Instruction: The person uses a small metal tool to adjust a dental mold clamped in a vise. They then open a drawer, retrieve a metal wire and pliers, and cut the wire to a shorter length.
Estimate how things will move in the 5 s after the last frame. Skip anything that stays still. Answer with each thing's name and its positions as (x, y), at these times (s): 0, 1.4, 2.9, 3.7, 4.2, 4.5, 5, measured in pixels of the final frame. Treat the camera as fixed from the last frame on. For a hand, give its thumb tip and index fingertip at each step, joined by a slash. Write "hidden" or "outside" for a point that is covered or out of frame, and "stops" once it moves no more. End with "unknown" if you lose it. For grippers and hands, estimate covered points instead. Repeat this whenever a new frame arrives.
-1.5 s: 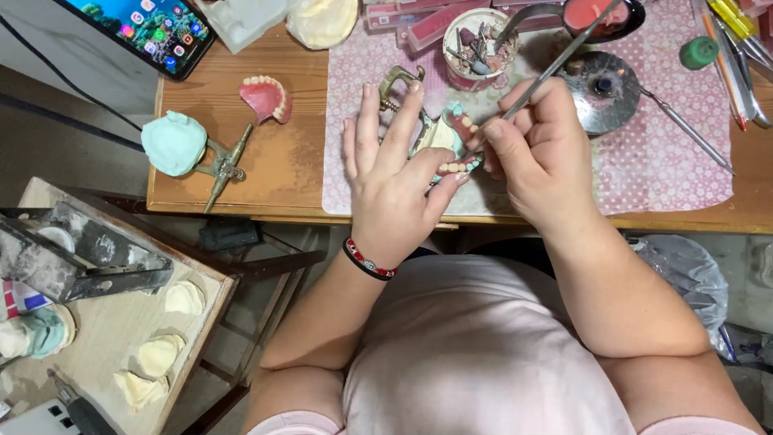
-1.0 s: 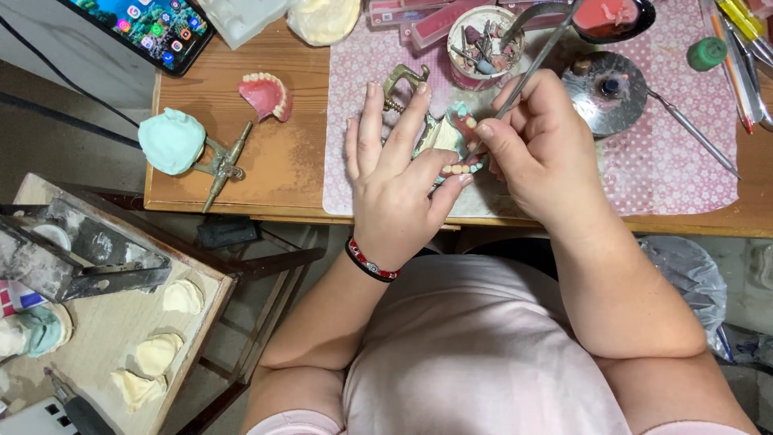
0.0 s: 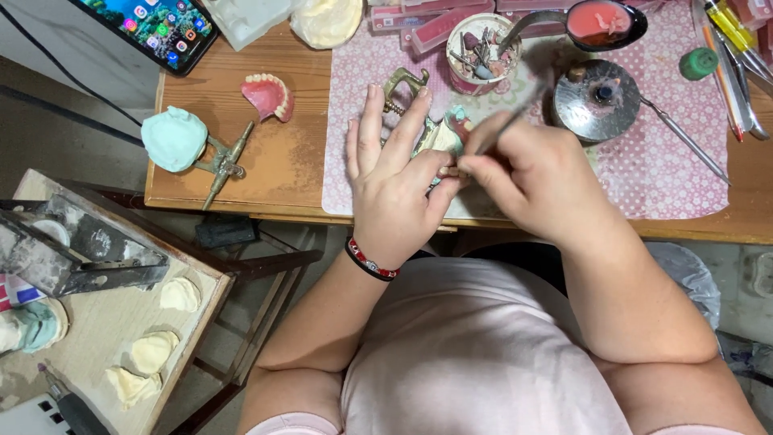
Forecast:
brass articulator with dental mold: (435, 133) (453, 131) (435, 146) stops
flat metal carving knife: (505, 124) (738, 80) stops
double-ended metal wax spatula: (682, 137) (688, 141) (638, 184) (612, 178) (674, 149) (746, 83) (714, 76)
left hand: (463, 173)/(446, 171) (484, 166)/(486, 157) (358, 113)/(352, 85) (358, 121)/(353, 91) (360, 117)/(351, 88) (426, 31)/outside (494, 95)/outside
right hand: (462, 160)/(470, 159) (702, 162)/(703, 151) (629, 172)/(632, 171) (600, 173)/(602, 174) (656, 137)/(671, 138) (718, 80)/(737, 70) (697, 83)/(706, 60)

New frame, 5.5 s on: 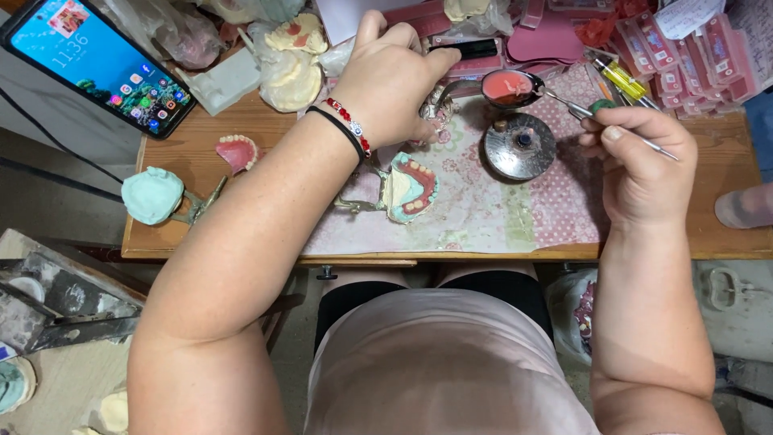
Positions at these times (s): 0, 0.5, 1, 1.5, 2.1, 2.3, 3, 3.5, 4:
brass articulator with dental mold: (389, 188) (389, 188) (389, 188) (397, 173) stops
double-ended metal wax spatula: (608, 124) (610, 130) (610, 160) (494, 244) (470, 253) (470, 253) (464, 252) stops
left hand: (434, 143)/(454, 56) (432, 146)/(454, 59) (432, 137)/(454, 45) (420, 219)/(413, 188) (414, 199)/(415, 203) (418, 201)/(416, 203) (418, 205)/(419, 202) (417, 200)/(419, 202) (413, 201)/(417, 204)
right hand: (602, 131)/(604, 113) (604, 137)/(605, 118) (624, 157)/(595, 144) (467, 234)/(490, 241) (450, 237)/(474, 251) (451, 241)/(474, 253) (447, 239)/(472, 254) (446, 238)/(470, 253) (443, 239)/(465, 255)

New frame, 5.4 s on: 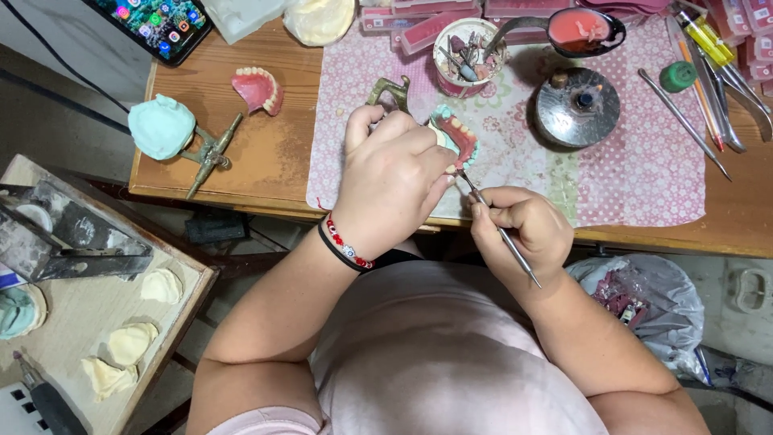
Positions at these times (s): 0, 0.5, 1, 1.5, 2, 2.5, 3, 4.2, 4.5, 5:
brass articulator with dental mold: (432, 130) (432, 130) (435, 131) (435, 129) (435, 129) (435, 130) (433, 129) (431, 129) (430, 129) (428, 152)
double-ended metal wax spatula: (499, 227) (501, 230) (500, 226) (487, 230) (483, 231) (486, 231) (487, 228) (492, 224) (501, 219) (686, 181)
left hand: (448, 171)/(449, 166) (446, 165)/(448, 167) (447, 165)/(445, 169) (445, 166)/(445, 167) (442, 163)/(438, 172) (441, 170)/(437, 170) (437, 169)/(440, 171) (447, 179)/(439, 169) (448, 170)/(442, 167) (545, 30)/(517, 44)
right hand: (476, 201)/(499, 225) (479, 205)/(499, 228) (481, 201)/(498, 228) (472, 196)/(488, 227) (468, 200)/(487, 225) (469, 201)/(489, 225) (471, 199)/(489, 228) (465, 199)/(480, 214) (476, 202)/(493, 213) (688, 159)/(713, 176)

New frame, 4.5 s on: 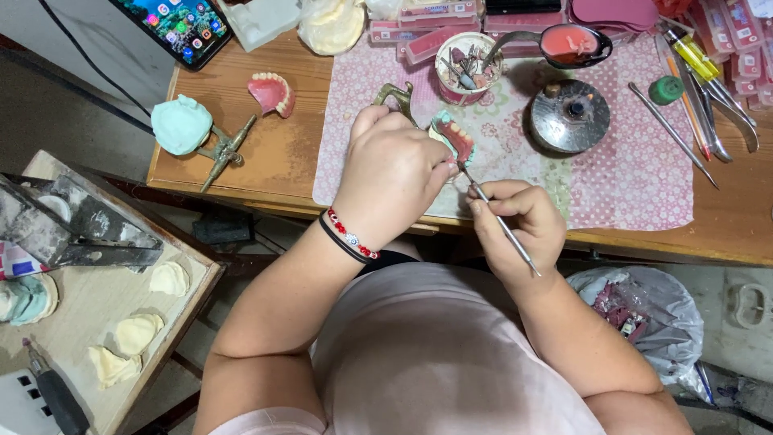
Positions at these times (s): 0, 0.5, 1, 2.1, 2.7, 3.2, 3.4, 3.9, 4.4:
brass articulator with dental mold: (432, 130) (429, 151) stops
double-ended metal wax spatula: (499, 219) (680, 184) (681, 183) (675, 95) (723, 107) (668, 109) (678, 112) (670, 151) (647, 154)
left hand: (448, 169)/(442, 166) (537, 40)/(511, 51) (557, 13)/(552, 19) (473, 116)/(519, 2) (466, 113)/(516, 7) (463, 109)/(517, 8) (463, 111)/(517, 8) (462, 108)/(516, 3) (389, 196)/(401, 114)
right hand: (474, 199)/(490, 209) (671, 161)/(695, 177) (668, 158)/(688, 173) (649, 88)/(663, 77) (706, 147)/(700, 84) (663, 125)/(642, 100) (670, 126)/(649, 103) (661, 149)/(653, 140) (771, 192)/outside

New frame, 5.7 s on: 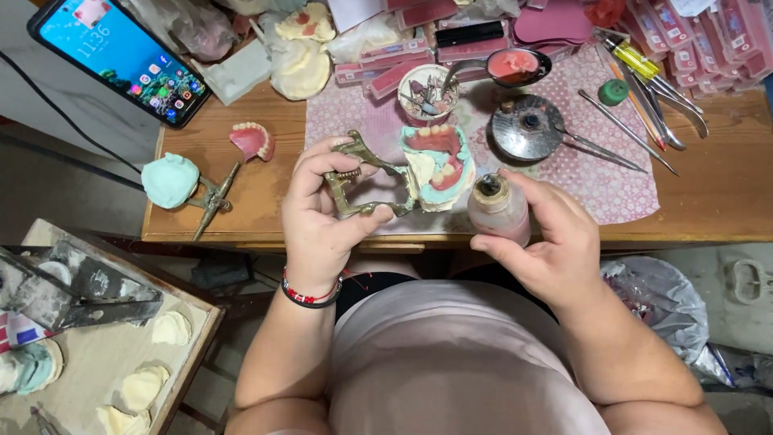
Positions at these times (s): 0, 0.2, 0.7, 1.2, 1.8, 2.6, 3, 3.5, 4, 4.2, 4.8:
flat metal carving knife: (646, 106) (646, 106) (646, 106) (646, 106) (646, 106) hidden hidden hidden (498, 184) (479, 182) (480, 181)
translucent plastic torch bottle: (498, 210) (496, 213) (498, 210) (703, 175) (747, 177) stops
left hand: (389, 210)/(354, 170) (389, 207)/(354, 167) (388, 210)/(353, 169) (384, 209)/(357, 171) (380, 196)/(355, 165) (397, 190)/(375, 159) (406, 194)/(372, 162) (404, 196)/(369, 165) (401, 199)/(361, 172) (405, 203)/(363, 177) (407, 203)/(368, 179)
right hand: (473, 244)/(505, 179) (476, 246)/(498, 181) (481, 242)/(502, 180) (680, 184)/(746, 143) (769, 166)/outside (664, 98)/(663, 74) (667, 112)/(663, 92) (667, 116)/(674, 92) (504, 189)/(491, 183) (491, 186)/(481, 195) (486, 184)/(479, 195)

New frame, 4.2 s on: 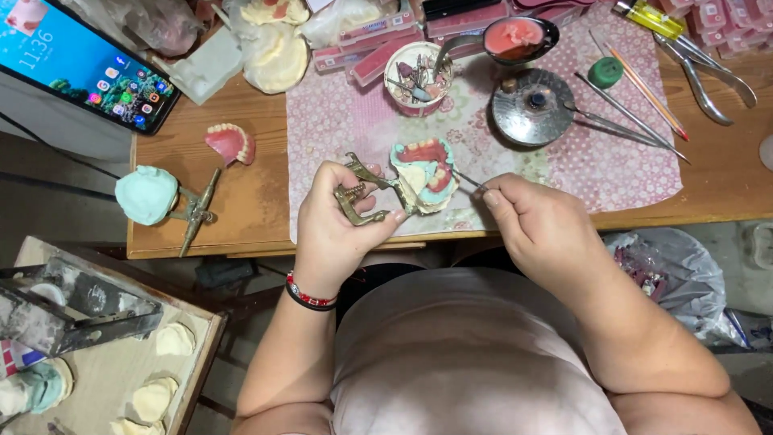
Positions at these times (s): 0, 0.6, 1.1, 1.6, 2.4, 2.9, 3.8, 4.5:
brass articulator with dental mold: (400, 181) (400, 183) (400, 183) (401, 187) (404, 193) (403, 194) (361, 146) (361, 158)
flat metal carving knife: (481, 187) (481, 187) (481, 185) (480, 186) (460, 190) (468, 186) outside hidden
left hand: (401, 215)/(353, 189) (402, 216)/(358, 192) (402, 216)/(359, 194) (402, 218)/(360, 197) (405, 226)/(366, 205) (406, 228)/(367, 206) (364, 168)/(340, 127) (360, 180)/(315, 132)
right hand: (494, 190)/(483, 199) (488, 189)/(481, 199) (487, 189)/(482, 185) (486, 191)/(486, 187) (458, 196)/(454, 190) (459, 194)/(451, 192) outside (722, 138)/(723, 153)

